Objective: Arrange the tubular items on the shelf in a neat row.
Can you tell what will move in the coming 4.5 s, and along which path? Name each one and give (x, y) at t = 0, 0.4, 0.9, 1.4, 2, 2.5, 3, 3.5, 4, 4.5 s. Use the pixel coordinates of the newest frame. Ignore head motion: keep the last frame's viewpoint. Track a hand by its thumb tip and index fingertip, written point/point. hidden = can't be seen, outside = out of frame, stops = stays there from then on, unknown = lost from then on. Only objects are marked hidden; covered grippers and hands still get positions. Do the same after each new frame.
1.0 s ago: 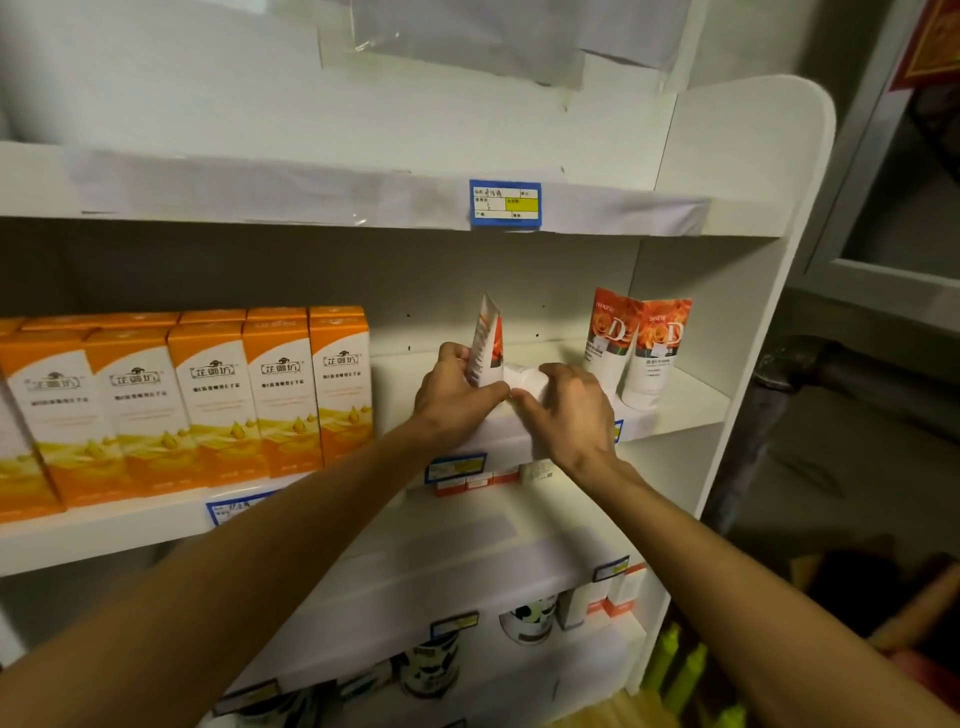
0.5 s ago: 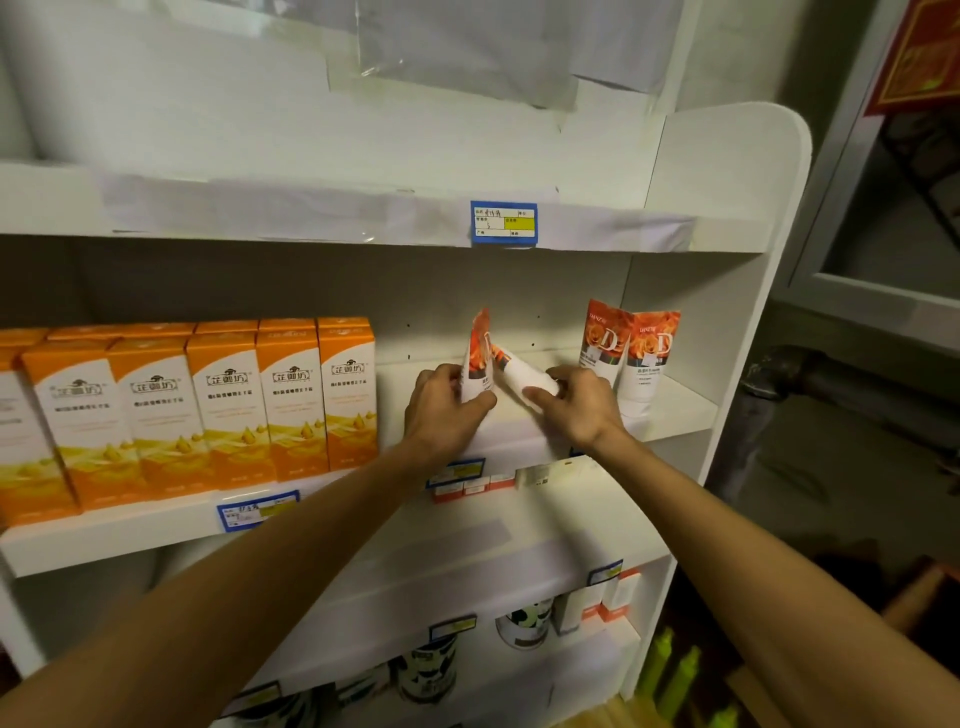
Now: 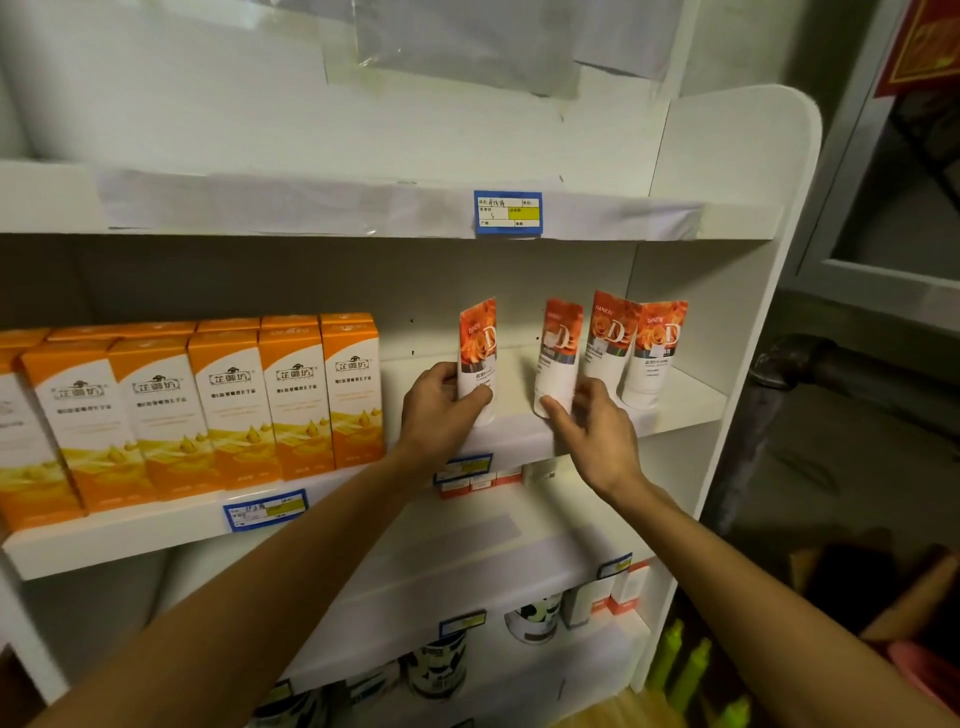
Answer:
right hand: (544, 398)/(568, 382) (536, 391)/(562, 366) (530, 393)/(545, 370) (533, 398)/(542, 370) (531, 398)/(542, 370) (594, 376)/(629, 371) (579, 368)/(625, 366) (577, 368)/(615, 374) (570, 372)/(602, 366) (580, 384)/(601, 369)

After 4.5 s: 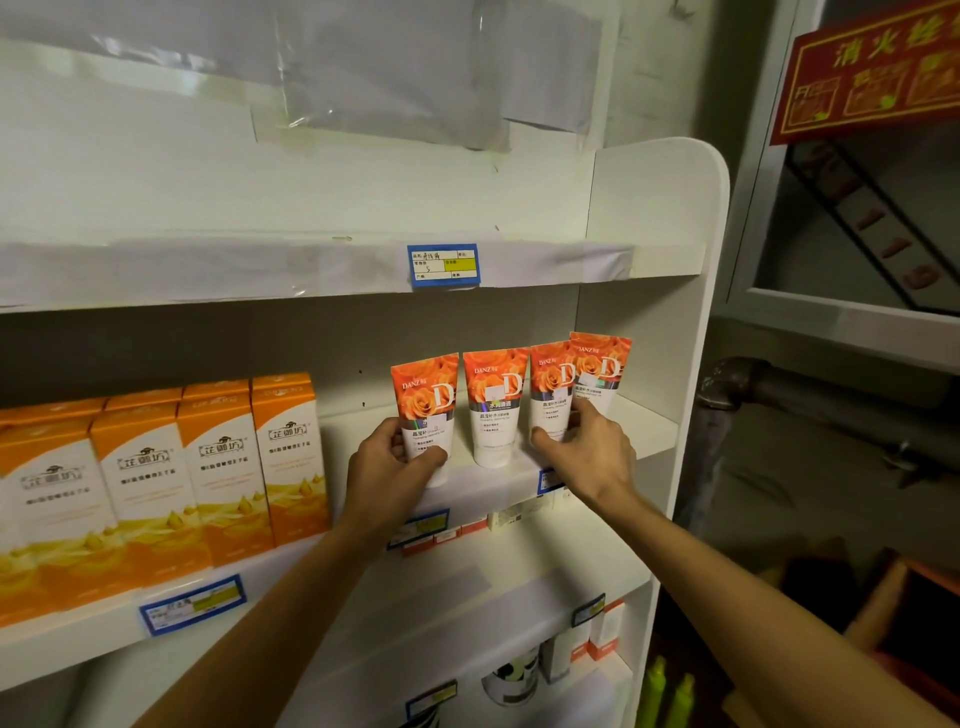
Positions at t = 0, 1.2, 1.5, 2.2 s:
right hand: (534, 426)/(554, 408) (569, 411)/(602, 404) (579, 418)/(605, 404) (581, 422)/(603, 403)

